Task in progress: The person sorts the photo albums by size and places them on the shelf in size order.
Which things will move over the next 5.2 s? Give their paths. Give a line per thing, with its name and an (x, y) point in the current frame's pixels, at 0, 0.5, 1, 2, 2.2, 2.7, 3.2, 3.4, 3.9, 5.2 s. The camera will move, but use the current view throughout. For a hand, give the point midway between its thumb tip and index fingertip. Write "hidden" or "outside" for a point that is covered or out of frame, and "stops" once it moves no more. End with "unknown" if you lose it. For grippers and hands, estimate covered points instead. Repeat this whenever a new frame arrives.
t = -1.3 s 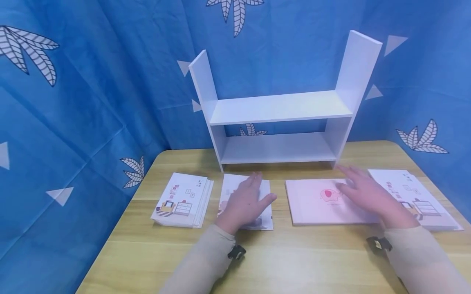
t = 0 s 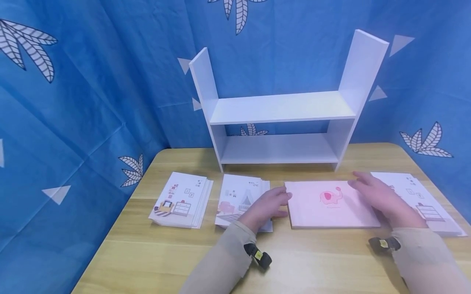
pink elephant album stack: (332, 203) (331, 203) (321, 202) (305, 181) (303, 177) (294, 161) (286, 119) (280, 106) (277, 97) (279, 103)
left hand: (287, 192) (290, 192) (283, 194) (264, 177) (262, 171) (249, 157) (238, 116) (238, 102) (242, 93) (244, 100)
right hand: (350, 175) (353, 174) (348, 177) (337, 170) (338, 167) (333, 149) (323, 103) (316, 90) (309, 80) (303, 95)

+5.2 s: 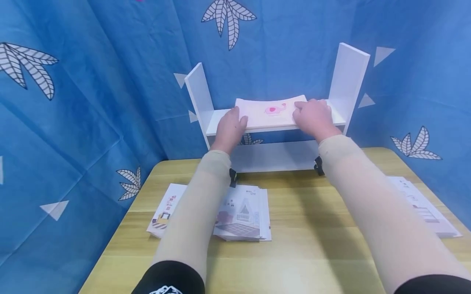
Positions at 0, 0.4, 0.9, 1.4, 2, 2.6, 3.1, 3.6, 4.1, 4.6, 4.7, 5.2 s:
left hand: (238, 110) (237, 114) (235, 113) (239, 116) (218, 132) (213, 167) (215, 181) (218, 185) (219, 191) (225, 199) stops
right hand: (294, 104) (292, 106) (291, 106) (295, 99) (301, 125) (292, 158) (281, 173) (274, 181) (272, 187) stops

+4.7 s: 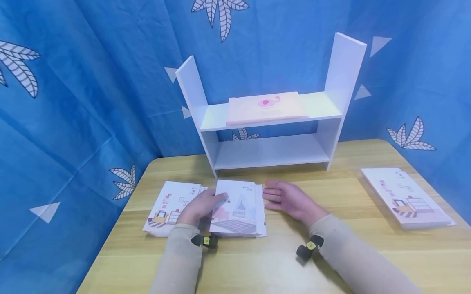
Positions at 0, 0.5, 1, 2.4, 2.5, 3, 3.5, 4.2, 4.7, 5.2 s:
white tower-cover album stack: (238, 208) (238, 208) (238, 206) (249, 177) (249, 173) (241, 158) (238, 152) (236, 150) stops
left hand: (221, 196) (220, 195) (218, 191) (225, 172) (226, 172) (219, 162) (216, 154) (224, 156) stops
right hand: (266, 185) (266, 185) (261, 186) (267, 169) (266, 166) (258, 152) (251, 146) (248, 145) (243, 147) (241, 149)

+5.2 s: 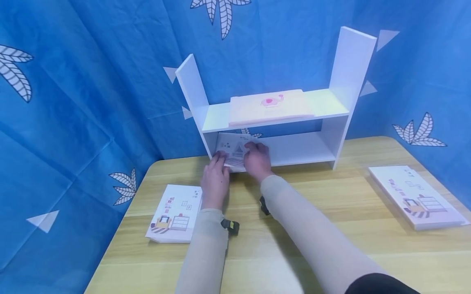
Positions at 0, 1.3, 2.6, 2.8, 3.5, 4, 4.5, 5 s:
white truck-cover album stack: (176, 213) (176, 213) (185, 214) (192, 213) (212, 212) (227, 214) (249, 214) (265, 210)
left hand: (224, 160) (210, 166) (173, 197) (179, 195) (198, 193) (212, 194) (232, 193) (246, 190)
right hand: (244, 150) (249, 163) (236, 192) (236, 192) (244, 193) (249, 193) (266, 191) (285, 184)

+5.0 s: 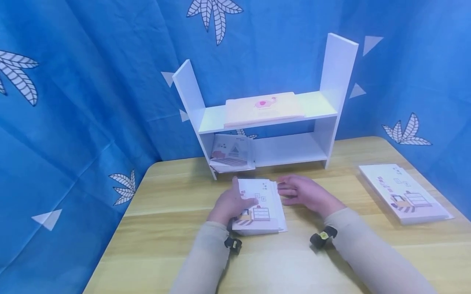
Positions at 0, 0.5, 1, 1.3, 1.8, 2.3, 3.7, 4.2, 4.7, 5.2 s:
white truck-cover album stack: (258, 206) (258, 205) (257, 204) (258, 202) (261, 192) (269, 179) (259, 148) stops
left hand: (241, 189) (241, 188) (241, 187) (241, 186) (240, 174) (249, 169) (246, 143) stops
right hand: (279, 182) (281, 182) (277, 183) (272, 181) (273, 176) (283, 165) (272, 137) (271, 139) (270, 142) (272, 145)

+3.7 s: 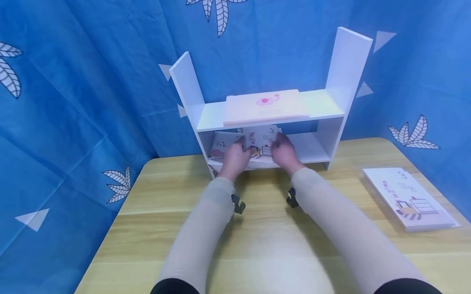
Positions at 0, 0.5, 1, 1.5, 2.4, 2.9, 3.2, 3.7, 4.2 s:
left hand: (246, 141) (246, 142) (246, 142) (248, 143) (249, 146) (252, 151) (253, 151) (264, 154) (269, 164)
right hand: (273, 136) (272, 138) (272, 141) (273, 144) (273, 142) (275, 141) (278, 141) (285, 150) (310, 156)

